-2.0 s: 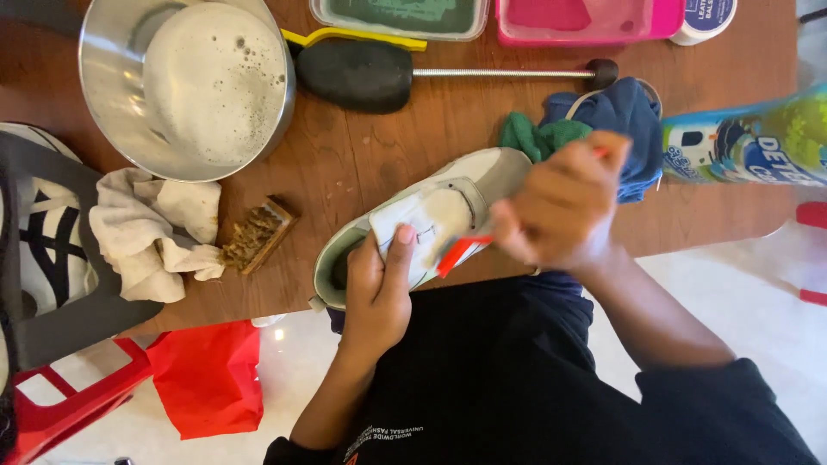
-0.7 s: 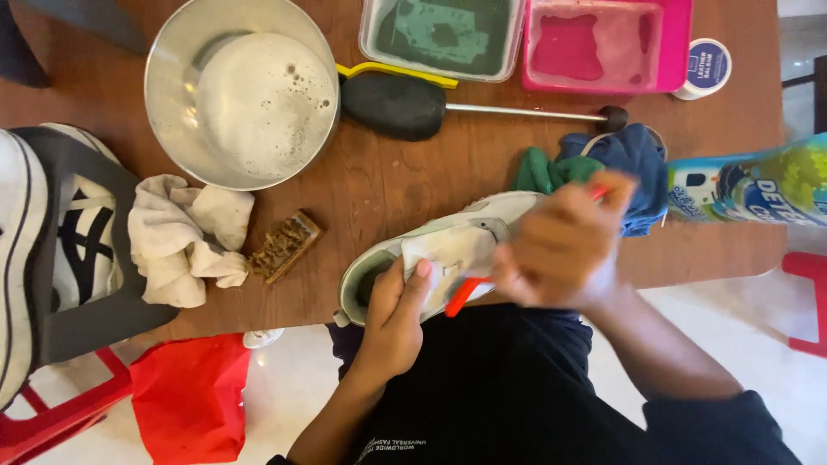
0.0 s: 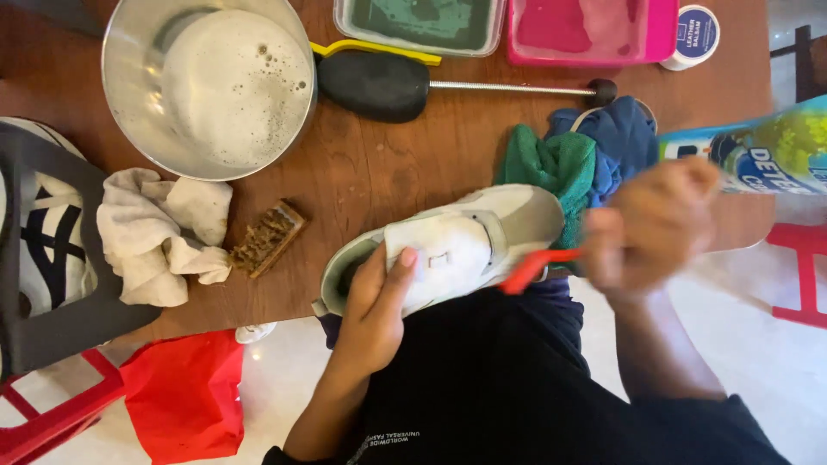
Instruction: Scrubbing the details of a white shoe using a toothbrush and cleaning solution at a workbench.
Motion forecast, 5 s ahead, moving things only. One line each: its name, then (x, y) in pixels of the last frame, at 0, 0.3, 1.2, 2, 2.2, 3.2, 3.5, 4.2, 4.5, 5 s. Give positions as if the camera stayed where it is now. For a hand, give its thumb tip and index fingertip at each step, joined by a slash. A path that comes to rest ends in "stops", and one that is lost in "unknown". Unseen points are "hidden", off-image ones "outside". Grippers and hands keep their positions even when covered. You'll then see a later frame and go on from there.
white and pale green sneaker: (442, 251) (450, 240) (427, 270) (420, 273) (417, 271) (437, 294) (449, 333) (401, 232) (405, 242) (406, 277)
red toothbrush: (588, 245) (598, 227) (545, 233) (599, 195) (603, 172) (569, 173) (509, 178) (566, 214) (568, 146) (523, 176)
left hand: (408, 250)/(435, 241) (432, 245)/(423, 189) (477, 308)/(414, 250) (476, 304)/(431, 271) (466, 302)/(425, 308) (364, 326)/(368, 282) (427, 329)/(449, 227) (424, 270)/(365, 237) (417, 318)/(367, 266) (398, 364)/(354, 304)
right hand: (602, 198)/(610, 245) (626, 189)/(605, 234) (558, 201)/(555, 236) (615, 157)/(625, 209) (634, 187)/(589, 209) (523, 247)/(548, 206) (496, 267)/(507, 220) (518, 249)/(530, 224) (524, 174)/(541, 174) (505, 194)/(508, 209)

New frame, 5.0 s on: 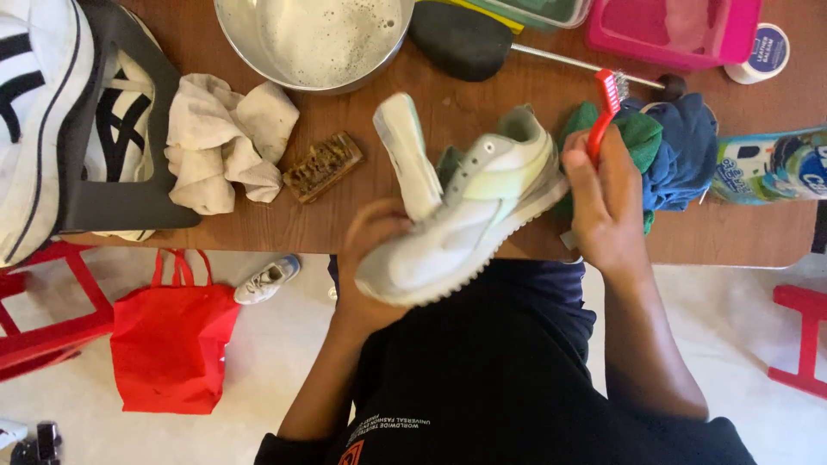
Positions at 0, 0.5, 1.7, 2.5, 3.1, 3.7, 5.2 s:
white and pale green sneaker: (463, 213) (470, 188) (471, 166) (482, 156) (487, 172) (483, 159) (472, 152)
red toothbrush: (598, 132) (573, 195) (549, 157) (527, 169) (533, 188) (543, 193) (555, 219)
left hand: (440, 294)/(408, 229) (467, 274)/(420, 216) (434, 217)/(437, 210) (472, 250)/(434, 223) (465, 184)/(470, 173) (500, 177)/(467, 185) (473, 166)/(443, 177)
right hand: (576, 148)/(574, 165) (553, 213)/(560, 196) (538, 117)/(556, 158) (484, 188)/(518, 184) (506, 197)/(533, 200) (520, 211)/(527, 204) (511, 206)/(527, 246)

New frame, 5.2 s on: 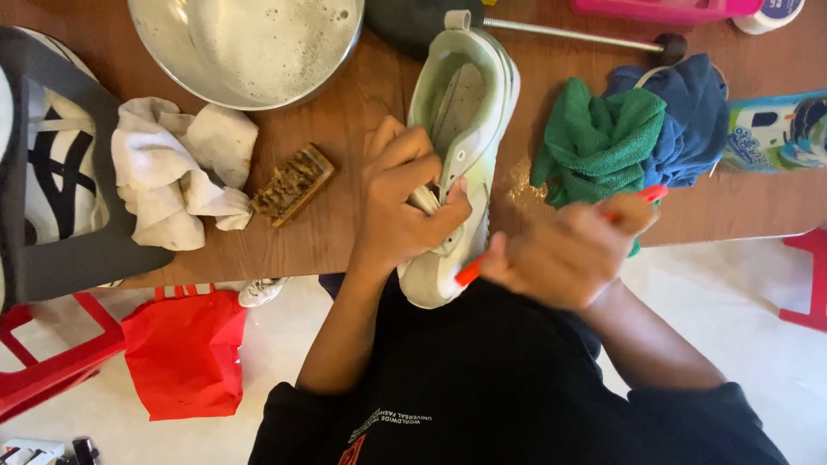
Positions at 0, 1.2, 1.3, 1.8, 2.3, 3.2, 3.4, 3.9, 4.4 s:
white and pale green sneaker: (456, 165) (437, 167) (433, 163) (429, 157) (437, 161) (434, 168) stops
red toothbrush: (556, 235) (530, 220) (555, 198) (512, 169) (512, 214) (542, 256) (520, 269) (525, 269) (535, 248)
left hand: (459, 180)/(426, 197) (423, 178)/(394, 198) (420, 178)/(396, 196) (416, 175)/(405, 191) (427, 176)/(405, 202) (425, 176)/(397, 205) stops
right hand: (505, 226)/(527, 264) (479, 224)/(513, 251) (517, 182)/(552, 215) (448, 169)/(488, 201) (459, 210)/(491, 259) (490, 250)/(512, 286) (462, 262)/(491, 295) (474, 260)/(490, 297) (468, 267)/(499, 290)

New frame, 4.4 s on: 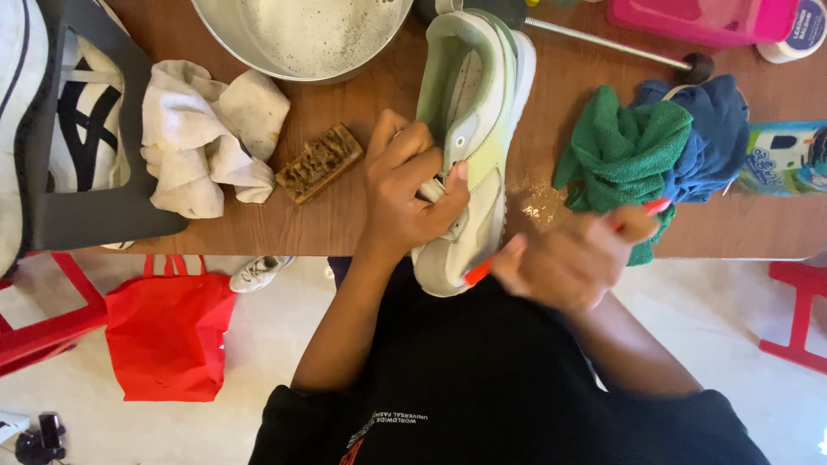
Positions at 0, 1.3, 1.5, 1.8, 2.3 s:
white and pale green sneaker: (470, 152) (471, 149) (474, 150) (473, 153) (481, 194)
red toothbrush: (562, 240) (552, 248) (552, 258) (572, 253) (584, 249)
left hand: (464, 157)/(428, 191) (458, 152)/(425, 186) (462, 155)/(427, 189) (468, 159)/(430, 190) (457, 194)/(435, 229)
right hand: (495, 253)/(520, 281) (498, 242)/(521, 277) (497, 250)/(518, 285) (506, 243)/(529, 278) (542, 323)/(556, 246)

